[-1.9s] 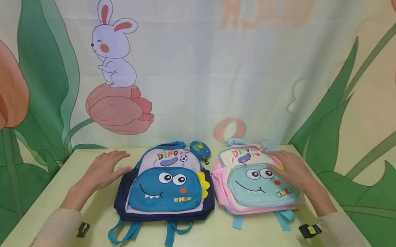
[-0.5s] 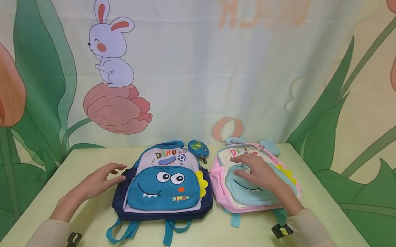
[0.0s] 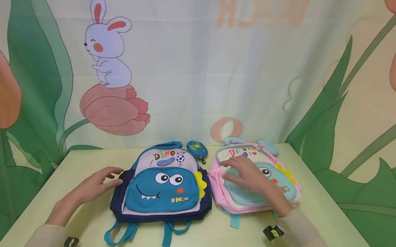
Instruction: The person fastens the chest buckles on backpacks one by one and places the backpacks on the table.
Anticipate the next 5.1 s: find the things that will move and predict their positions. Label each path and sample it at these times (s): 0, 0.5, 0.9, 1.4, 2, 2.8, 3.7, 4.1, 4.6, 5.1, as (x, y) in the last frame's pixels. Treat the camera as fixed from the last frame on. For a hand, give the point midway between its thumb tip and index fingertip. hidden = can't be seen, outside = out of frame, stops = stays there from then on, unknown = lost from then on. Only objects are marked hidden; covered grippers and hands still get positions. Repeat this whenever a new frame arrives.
navy and teal dinosaur backpack: (162, 185) (162, 185) (162, 185) (162, 185) (162, 184) (162, 184) (160, 183) (158, 181) (158, 177) (159, 175)
left hand: (130, 171) (130, 171) (130, 173) (132, 175) (133, 175) (133, 175) (131, 168) (127, 161) (124, 155) (124, 153)
right hand: (219, 166) (210, 170) (207, 174) (201, 180) (197, 184) (196, 185) (195, 185) (192, 190) (191, 194) (191, 196)

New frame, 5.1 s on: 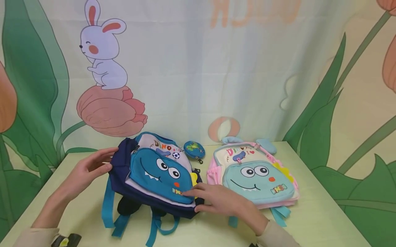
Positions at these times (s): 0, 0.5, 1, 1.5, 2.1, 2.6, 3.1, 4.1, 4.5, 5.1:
navy and teal dinosaur backpack: (156, 176) (156, 172) (156, 171) (157, 171) (155, 169) (156, 168) (161, 167) (172, 166) (174, 165) (178, 165)
left hand: (121, 153) (125, 152) (130, 149) (136, 144) (145, 141) (152, 138) (162, 135) (179, 134) (186, 133) (194, 133)
right hand: (188, 196) (186, 195) (179, 193) (173, 195) (170, 192) (167, 190) (172, 186) (185, 166) (190, 158) (197, 153)

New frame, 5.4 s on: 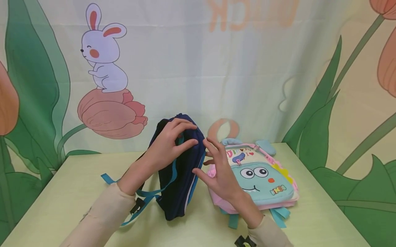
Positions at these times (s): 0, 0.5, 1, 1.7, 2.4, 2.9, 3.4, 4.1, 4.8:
left hand: (197, 135) (200, 136) (202, 136) (200, 137) (184, 142) (163, 148) (158, 156) (158, 158) (161, 162)
right hand: (199, 154) (200, 154) (201, 154) (199, 154) (200, 154) (202, 153) (203, 152) (204, 152) (207, 150)

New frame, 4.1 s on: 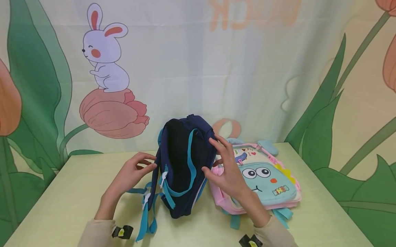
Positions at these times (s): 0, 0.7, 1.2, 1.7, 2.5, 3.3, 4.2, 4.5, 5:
navy and teal dinosaur backpack: (184, 165) (186, 165) (187, 166) (186, 168) (181, 174) (171, 180) (164, 183) stops
left hand: (160, 158) (162, 162) (162, 166) (164, 167) (158, 167) (152, 168) (150, 170) stops
right hand: (206, 152) (209, 150) (212, 149) (214, 150) (215, 160) (209, 174) (204, 191) (204, 193) (204, 197)

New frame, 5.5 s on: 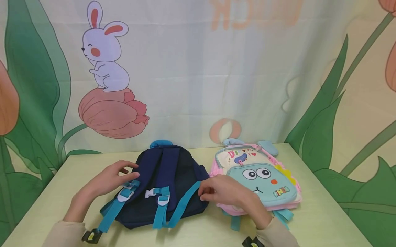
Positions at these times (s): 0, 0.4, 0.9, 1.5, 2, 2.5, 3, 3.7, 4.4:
left hand: (143, 166) (131, 164) (117, 167) (118, 177) (134, 176) (137, 178) (138, 176) (139, 173) (146, 177)
right hand: (200, 192) (194, 187) (181, 182) (170, 181) (160, 184) (158, 187) (160, 187) (169, 180) (175, 173)

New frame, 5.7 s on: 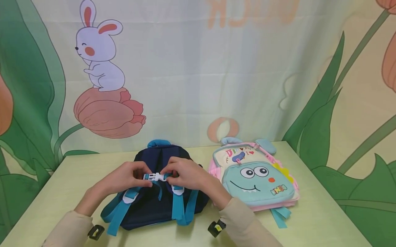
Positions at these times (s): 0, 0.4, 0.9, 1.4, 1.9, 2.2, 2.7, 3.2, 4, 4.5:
left hand: (156, 176) (157, 176) (158, 176) (159, 181) (168, 177) (178, 178) (197, 181) (216, 184) (225, 182) (226, 180)
right hand: (167, 172) (166, 173) (163, 174) (162, 180) (172, 174) (183, 168) (199, 162) (214, 158) (225, 154) (235, 154)

